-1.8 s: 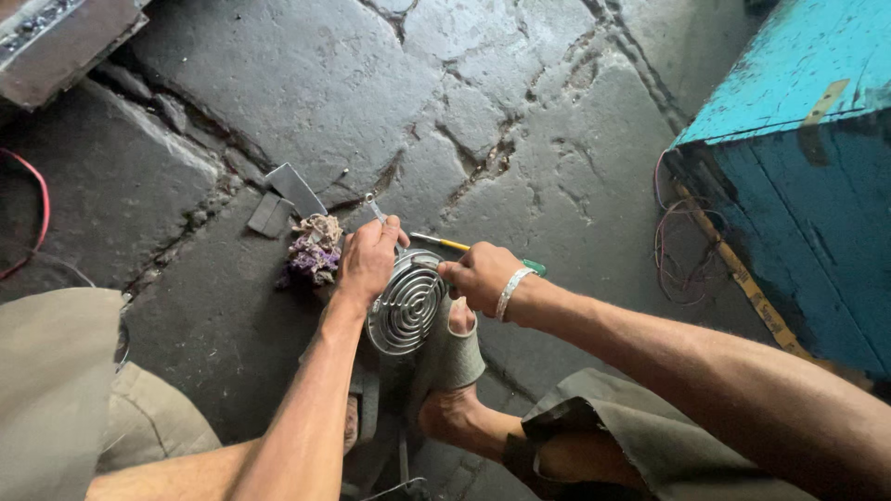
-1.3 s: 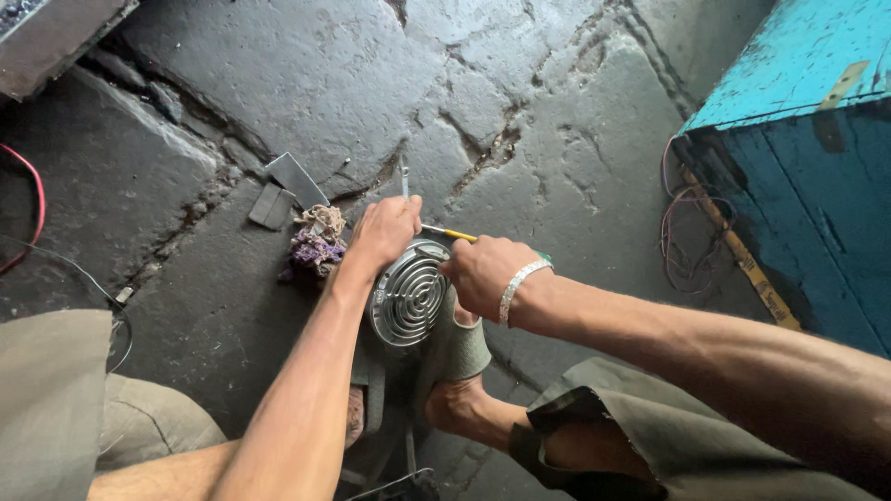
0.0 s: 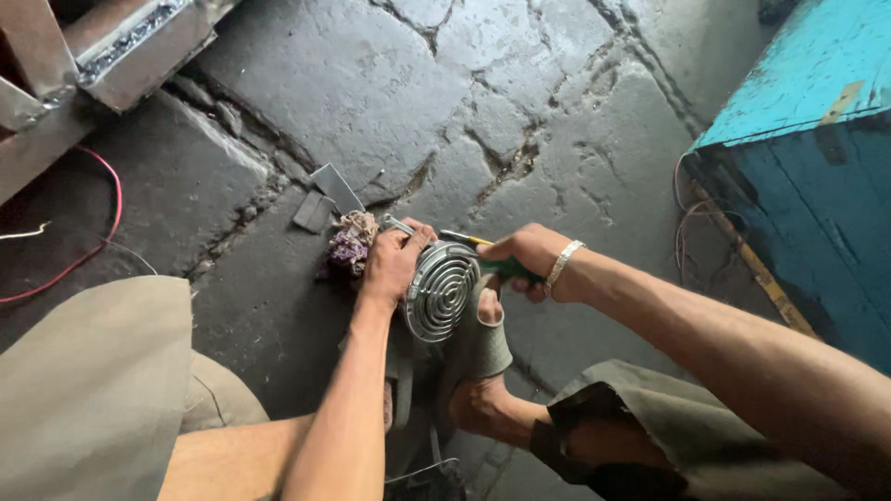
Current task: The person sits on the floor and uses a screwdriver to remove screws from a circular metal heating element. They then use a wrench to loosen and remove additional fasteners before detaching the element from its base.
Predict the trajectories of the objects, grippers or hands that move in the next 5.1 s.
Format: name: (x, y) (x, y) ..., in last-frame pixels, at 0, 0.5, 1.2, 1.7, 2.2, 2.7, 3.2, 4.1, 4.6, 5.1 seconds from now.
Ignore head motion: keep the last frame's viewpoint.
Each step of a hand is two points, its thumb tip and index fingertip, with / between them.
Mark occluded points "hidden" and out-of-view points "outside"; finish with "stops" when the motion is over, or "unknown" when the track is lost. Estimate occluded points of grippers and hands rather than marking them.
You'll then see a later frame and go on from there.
small silver wrench: (406, 230) (436, 219) (416, 221) (405, 220) (389, 222) stops
green-handled screwdriver with steel shaft: (494, 266) (491, 273) (487, 283) (474, 271) (463, 295) (460, 266) (454, 252) (468, 261) (471, 266) (465, 269)
left hand: (423, 226)/(428, 242) (447, 232)/(436, 245) (430, 234)/(427, 249) (421, 225)/(423, 246) (408, 225)/(420, 241) stops
right hand: (486, 264)/(485, 270) (489, 289)/(480, 266) (484, 271)/(478, 279) (475, 267)/(474, 262) (471, 286)/(460, 284) (452, 269)/(461, 251) (467, 278)/(476, 265) (486, 244)/(487, 263) (486, 252)/(490, 274) (476, 265)/(483, 264)

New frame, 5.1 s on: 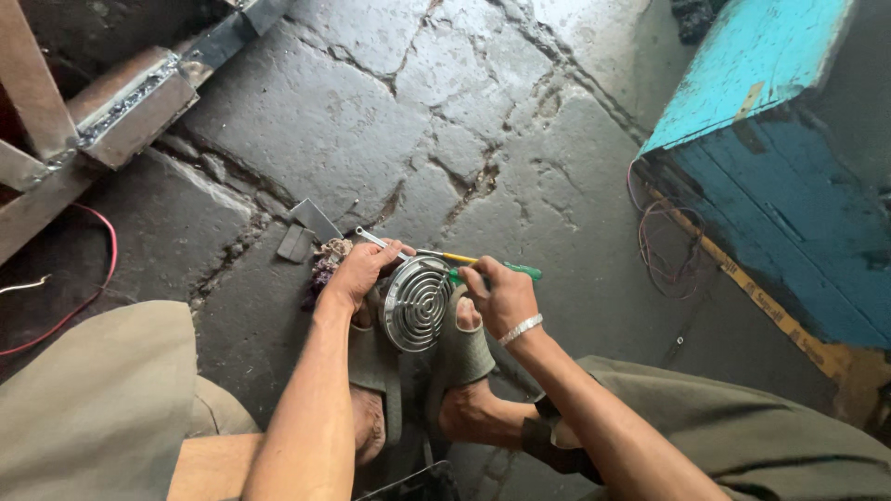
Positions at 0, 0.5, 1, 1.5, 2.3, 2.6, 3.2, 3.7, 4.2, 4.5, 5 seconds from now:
small silver wrench: (383, 245) (383, 244) (385, 246) (383, 243) (382, 242) (379, 243) (381, 239) (381, 241) (381, 239) (380, 241) (353, 230)
left hand: (400, 242)/(413, 256) (399, 242)/(413, 255) (400, 241)/(413, 255) (400, 241)/(413, 255) (397, 241)/(411, 256) (397, 241)/(409, 255) (397, 239)/(409, 253) (396, 238)/(410, 252) (397, 236)/(410, 251) (395, 237)/(408, 251) (358, 221)/(378, 228)
right hand: (464, 270)/(472, 270) (454, 279)/(461, 265) (447, 269)/(459, 259) (453, 256)/(467, 251) (451, 277)/(449, 268) (457, 261)/(468, 261) (462, 278)/(463, 242) (451, 259)/(473, 239) (460, 273)/(457, 262) (457, 267)/(461, 259) (455, 283)/(452, 271)

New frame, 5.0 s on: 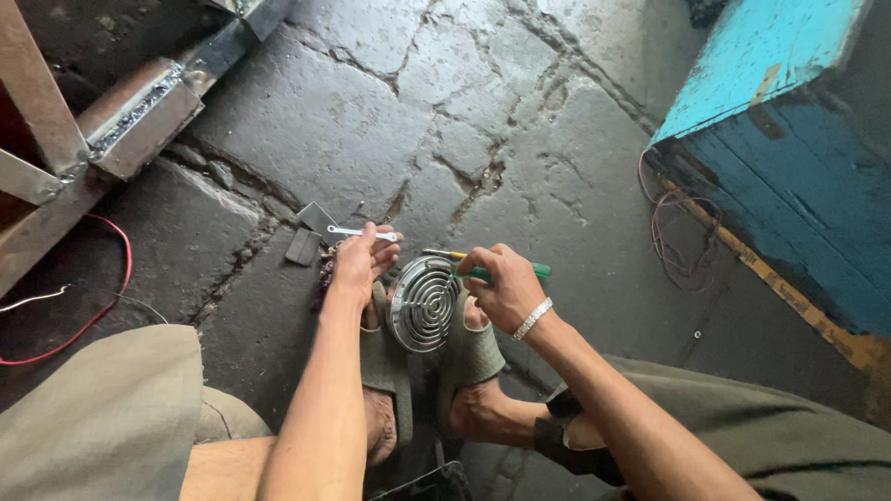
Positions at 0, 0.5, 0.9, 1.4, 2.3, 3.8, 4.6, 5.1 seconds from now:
round chrome element with ring grille: (425, 305) (425, 305) (425, 305) (425, 305) (431, 339) (416, 315) stops
small silver wrench: (363, 234) (327, 215) (323, 209) hidden hidden (389, 257) (400, 257) (402, 257)
green-handled screwdriver with steel shaft: (464, 271) (465, 272) (468, 281) (464, 282) (574, 355) (473, 332) (474, 321) (477, 317)
left hand: (369, 225)/(388, 231) (326, 204)/(338, 198) (328, 197)/(334, 191) (364, 207)/(371, 208) (427, 269)/(430, 264) (373, 229)/(386, 242) (405, 246)/(417, 256) (414, 259)/(421, 257)
right hand: (467, 284)/(464, 272) (468, 286)/(465, 272) (467, 295)/(461, 282) (467, 288)/(467, 277) (588, 370)/(580, 350) (479, 343)/(480, 330) (479, 331)/(478, 316) (488, 314)/(476, 316)

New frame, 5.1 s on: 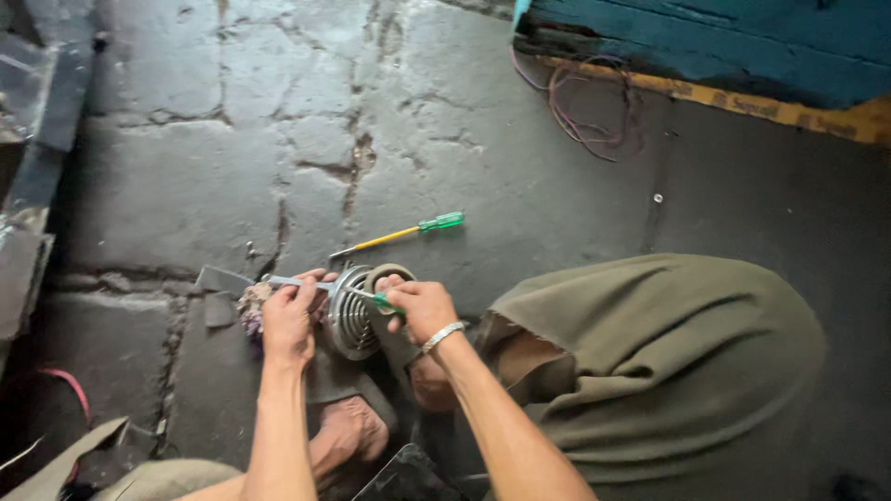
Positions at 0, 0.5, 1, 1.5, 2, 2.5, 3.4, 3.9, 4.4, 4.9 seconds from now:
small silver wrench: (301, 283) (305, 271) (301, 271) (333, 256) (321, 256) (347, 261) (304, 278) (309, 277) (304, 272) (300, 273)
green-handled screwdriver with steel shaft: (383, 302) (375, 303) (369, 299) (368, 302) (364, 302) (360, 305) (363, 304) (377, 303) (372, 295) (360, 288)
left hand: (311, 279)/(321, 272) (311, 265)/(327, 276) (303, 265)/(320, 278) (333, 267)/(328, 287) (328, 262)/(329, 274) (341, 283)/(337, 292) (312, 276)/(322, 287) (314, 274)/(326, 288) (313, 272)/(325, 281) (312, 272)/(322, 277)
right hand: (390, 295)/(384, 302) (382, 299)/(377, 301) (364, 300)/(379, 320) (371, 307)/(373, 301) (367, 302)/(374, 303) (363, 318)/(359, 290) (380, 318)/(376, 302) (375, 295)/(384, 308) (384, 282)/(391, 293) (354, 293)/(364, 275)

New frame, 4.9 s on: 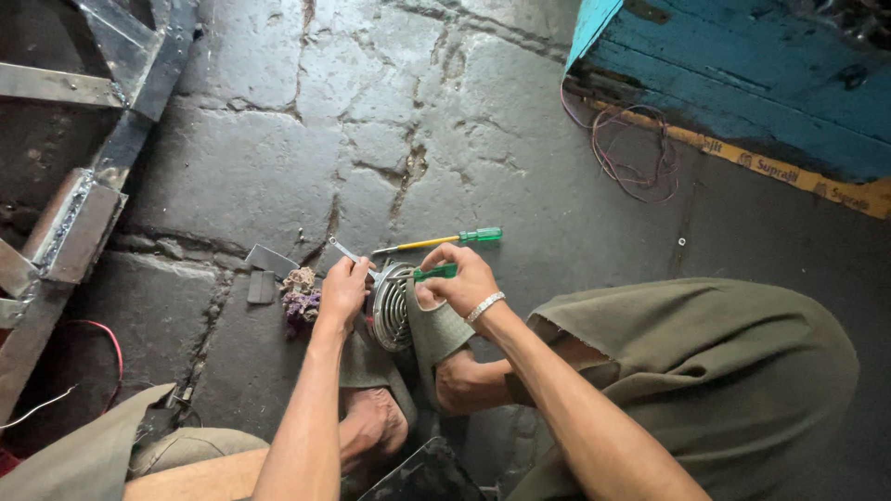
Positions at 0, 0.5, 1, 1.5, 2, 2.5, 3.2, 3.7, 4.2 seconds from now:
right hand: (417, 277)/(426, 263) (444, 257)/(443, 276) (417, 264)/(433, 262) (432, 272)/(433, 272) (427, 279)/(429, 262) (442, 263)/(445, 277) (431, 291)/(433, 278) (429, 273)/(434, 288) (423, 271)/(429, 265)

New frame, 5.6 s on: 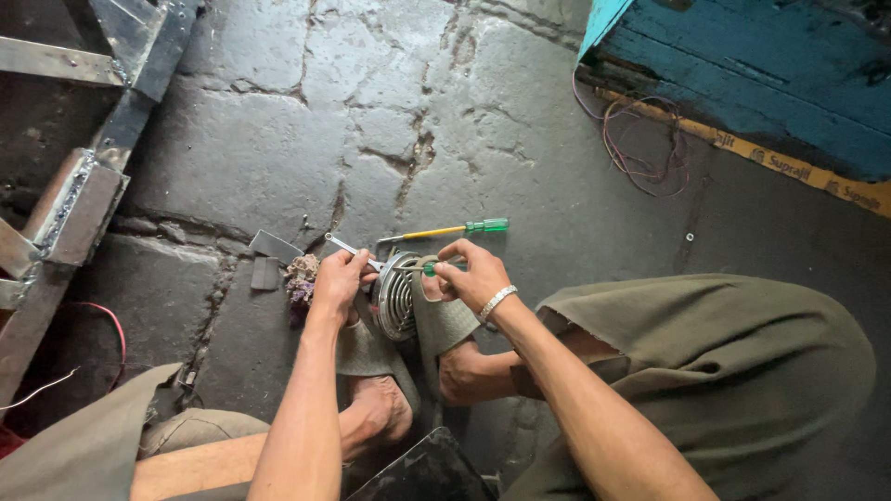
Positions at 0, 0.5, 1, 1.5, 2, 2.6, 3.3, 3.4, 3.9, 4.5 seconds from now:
round chrome element with ring grille: (397, 296) (397, 296) (397, 296) (397, 296) (397, 296) (397, 296) (403, 292) (406, 291) (414, 290) (414, 289)
small silver wrench: (355, 253) (325, 246) (337, 224) stops
left hand: (364, 250)/(372, 258) (331, 242)/(342, 246) (380, 277)/(389, 267) (382, 276)/(385, 270) (329, 247)/(327, 246) (350, 262)/(353, 266) (383, 297)/(373, 288) (385, 295)/(378, 285) (394, 296)/(394, 278) (385, 293)/(388, 281)
right hand: (437, 266)/(444, 254) (439, 259)/(440, 275) (441, 256)/(442, 274) (432, 267)/(434, 258) (444, 257)/(446, 272) (444, 254)/(445, 271) (445, 262)/(447, 273) (446, 261)/(448, 275) stops

